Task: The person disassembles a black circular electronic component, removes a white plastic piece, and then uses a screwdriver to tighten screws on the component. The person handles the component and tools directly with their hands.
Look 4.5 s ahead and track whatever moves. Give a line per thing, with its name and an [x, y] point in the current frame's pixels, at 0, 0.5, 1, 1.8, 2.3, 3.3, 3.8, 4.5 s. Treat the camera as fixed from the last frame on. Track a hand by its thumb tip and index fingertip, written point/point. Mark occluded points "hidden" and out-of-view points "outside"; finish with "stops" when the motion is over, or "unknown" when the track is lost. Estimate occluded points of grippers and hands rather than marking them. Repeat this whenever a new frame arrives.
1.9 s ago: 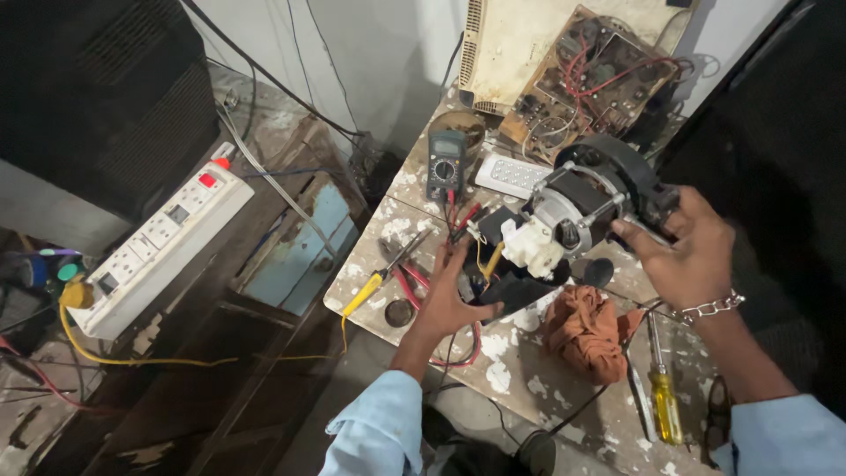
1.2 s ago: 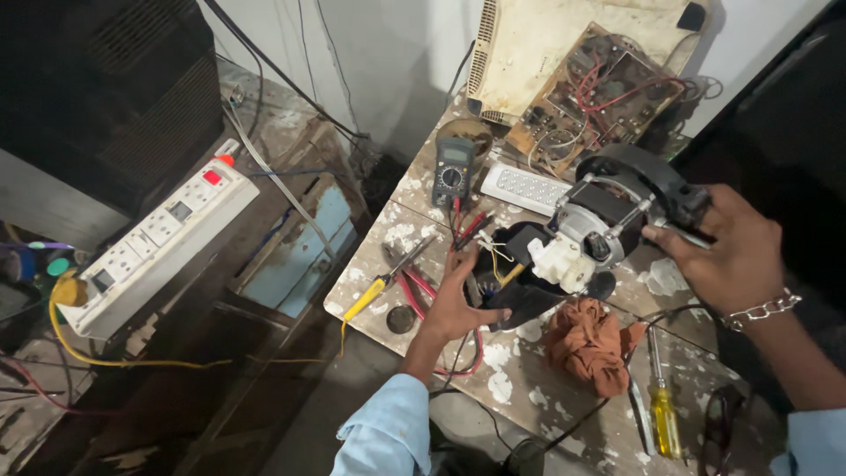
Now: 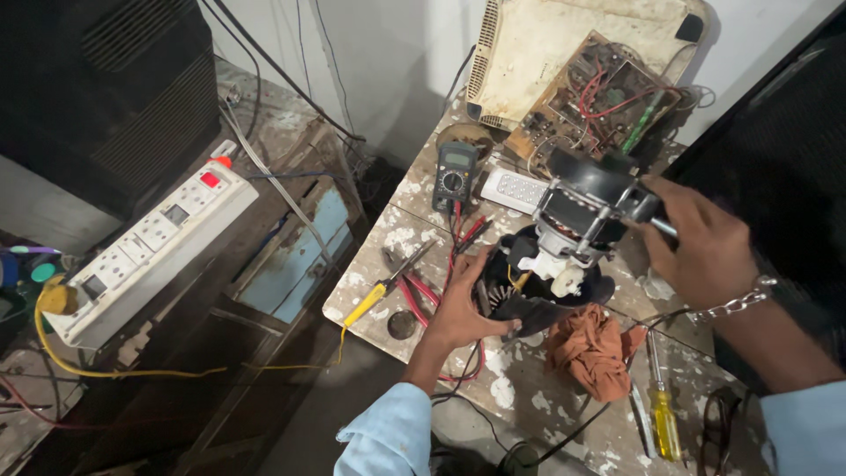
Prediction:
fan motor with round black vented cover: [584, 216] [559, 232] [543, 240] [540, 251] [569, 254] [568, 262] [565, 263] [554, 257]
black plastic motor housing: [531, 297] [523, 299] [521, 307] [515, 301] [523, 300] [545, 322] [544, 323] [518, 298]
left hand: [522, 327]/[492, 239] [523, 331]/[480, 250] [524, 335]/[475, 260] [500, 307]/[466, 258] [530, 337]/[494, 266] [551, 351]/[501, 286] [569, 350]/[509, 290] [558, 331]/[507, 248]
right hand: [638, 224]/[648, 184] [610, 246]/[607, 214] [589, 249]/[582, 217] [578, 271]/[572, 241] [620, 273]/[621, 257] [604, 276]/[614, 250] [592, 277]/[599, 262] [548, 280]/[545, 258]

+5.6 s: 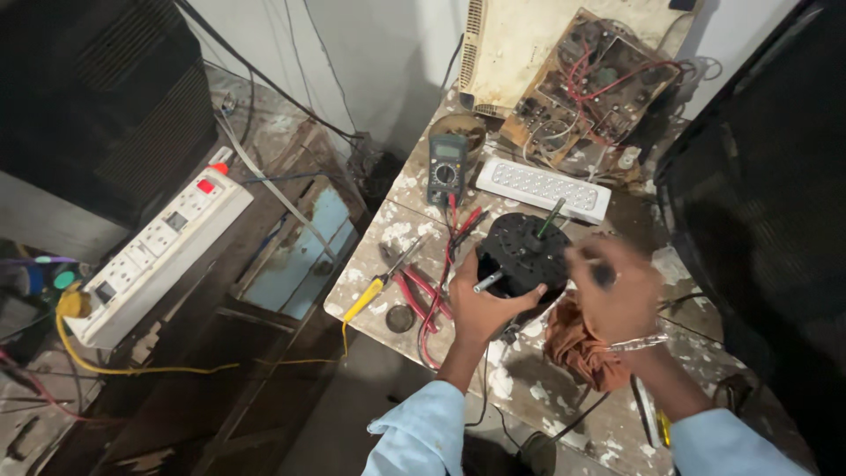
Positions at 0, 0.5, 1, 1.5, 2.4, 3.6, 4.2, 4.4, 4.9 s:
fan motor with round black vented cover: [525, 254] [524, 260] [520, 266] [539, 276] [528, 277] [521, 272] [545, 249] [540, 250] [525, 256]
black plastic motor housing: [518, 301] [502, 296] [503, 310] [518, 315] [506, 318] [501, 314] [519, 295] stops
left hand: [542, 287]/[501, 243] [533, 302]/[501, 249] [521, 331]/[478, 266] [526, 334]/[505, 275] [514, 337]/[487, 275] [522, 327]/[494, 266] [521, 322]/[475, 257] [521, 317]/[489, 258] [500, 317]/[474, 250]
right hand: [567, 252]/[581, 238] [528, 311]/[524, 222] [529, 314]/[531, 235] [545, 326]/[556, 236] [540, 252]/[526, 231] [543, 237]/[535, 248] [583, 190]/[571, 214] [576, 194]/[565, 220] [551, 204]/[545, 228]

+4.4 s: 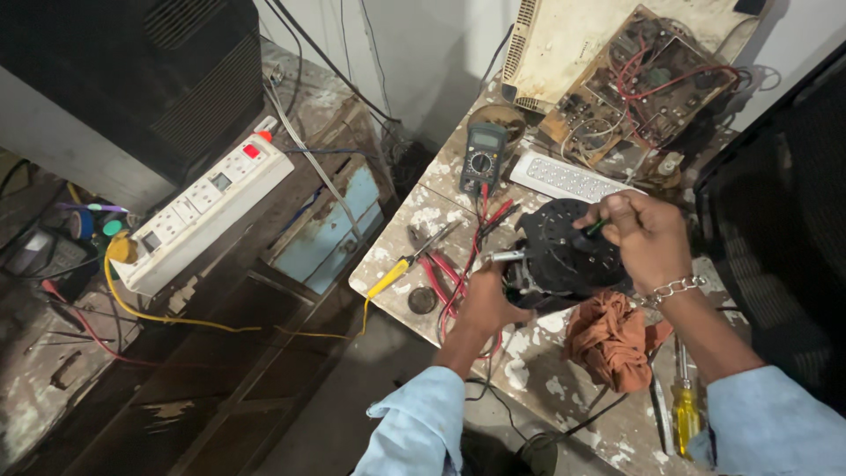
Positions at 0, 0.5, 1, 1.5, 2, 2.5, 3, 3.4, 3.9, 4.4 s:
fan motor with round black vented cover: [568, 249] [553, 254] [553, 261] [553, 268] [548, 269] [543, 269] [538, 276] [537, 274] [544, 266] [529, 258]
black plastic motor housing: [541, 292] [535, 296] [537, 304] [528, 305] [522, 306] [518, 308] [515, 314] [519, 308] [525, 300] [531, 292]
left hand: [541, 314]/[514, 253] [520, 312]/[500, 243] [519, 322]/[496, 249] [520, 324]/[493, 252] [511, 286]/[493, 235] [490, 261]/[485, 246] [484, 259]/[485, 238] [535, 331]/[513, 221] [538, 321]/[530, 219] [530, 300]/[519, 235]
right hand: [613, 196]/[598, 220] [585, 203]/[576, 227] [592, 214]/[582, 238] [594, 227]/[578, 248] [583, 233]/[574, 253] [578, 235]/[563, 246] [562, 251]/[553, 256] [547, 279]/[539, 247] [541, 322]/[567, 218] [505, 313]/[548, 219]

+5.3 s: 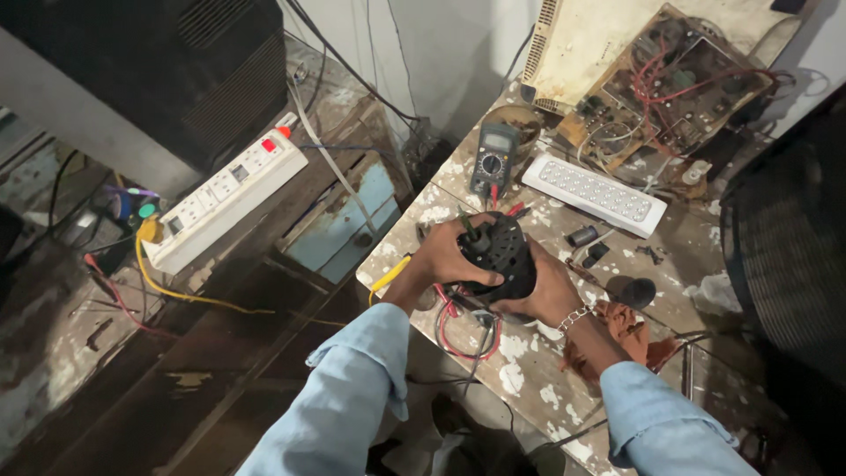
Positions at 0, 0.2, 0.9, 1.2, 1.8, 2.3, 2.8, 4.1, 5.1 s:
fan motor with round black vented cover: [493, 249] [488, 248] [484, 246] [491, 247] [493, 259] [485, 270] [479, 269] [541, 280] [542, 274]
black plastic motor housing: [514, 279] [511, 280] [516, 276] [519, 278] [525, 285] [511, 296] [525, 294] hidden hidden
left hand: [497, 282]/[499, 227] [492, 283]/[492, 225] [490, 283]/[492, 223] [492, 286]/[498, 222] [501, 307]/[499, 230] [501, 326]/[497, 238] [499, 289]/[489, 224] [501, 256]/[507, 270] [503, 245]/[511, 250]
right hand: [493, 311]/[514, 233] [490, 312]/[514, 232] [494, 307]/[520, 227] [500, 310]/[532, 230] [504, 314]/[525, 231] [486, 322]/[517, 224] [494, 320]/[551, 252] [598, 261]/[591, 264] [594, 245]/[599, 232]

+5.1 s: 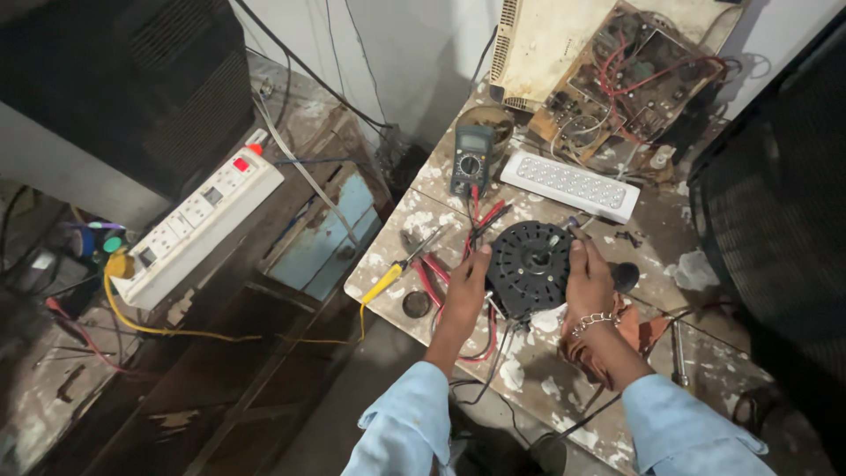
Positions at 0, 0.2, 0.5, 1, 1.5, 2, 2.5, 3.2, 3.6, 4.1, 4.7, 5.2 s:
orange cloth rag: [624, 338] [624, 338] [624, 338] [624, 338] [589, 332] [617, 337] [669, 334] [650, 347] [716, 438] outside outside outside
left hand: [488, 243]/[495, 248] [482, 243]/[488, 235] [507, 253]/[493, 227] [525, 285]/[519, 228] [521, 298]/[508, 251] [570, 402]/[593, 344] [623, 368]/[616, 324] [615, 324]/[637, 337] [641, 400]/[618, 401] [665, 465]/[671, 443] outside [636, 427]/[640, 415]
right hand: [575, 235]/[577, 221] [561, 255]/[581, 223] [565, 279]/[583, 242] [564, 281]/[567, 267] [608, 330]/[619, 317] [617, 369]/[642, 355] [676, 358]/[669, 334] [632, 343]/[639, 338] [703, 432]/[695, 427] outside outside [672, 469]/[679, 474]

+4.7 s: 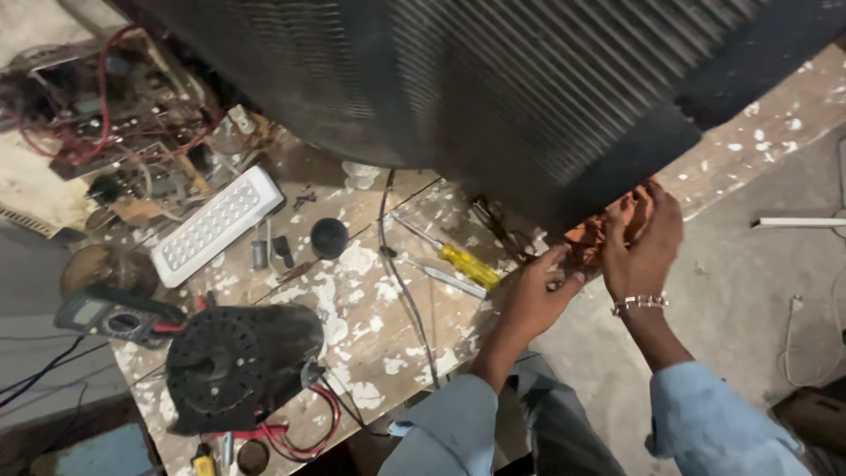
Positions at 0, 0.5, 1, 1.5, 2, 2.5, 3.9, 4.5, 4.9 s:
fan motor with round black vented cover: [222, 368] [222, 368] [222, 368] [222, 368] [222, 368] [247, 346] [276, 340] stops
left hand: [590, 270]/[571, 237] [479, 274]/[475, 261] [491, 282]/[490, 267] [449, 261]/[447, 253] [310, 295]/[300, 287] [250, 300]/[238, 279] [284, 329]/[276, 316] stops
right hand: [614, 199]/[651, 174] [527, 260]/[533, 256] [520, 269]/[521, 253] [475, 251]/[469, 238] [337, 245]/[333, 231] [305, 265]/[293, 253] [329, 291]/[314, 286] stops

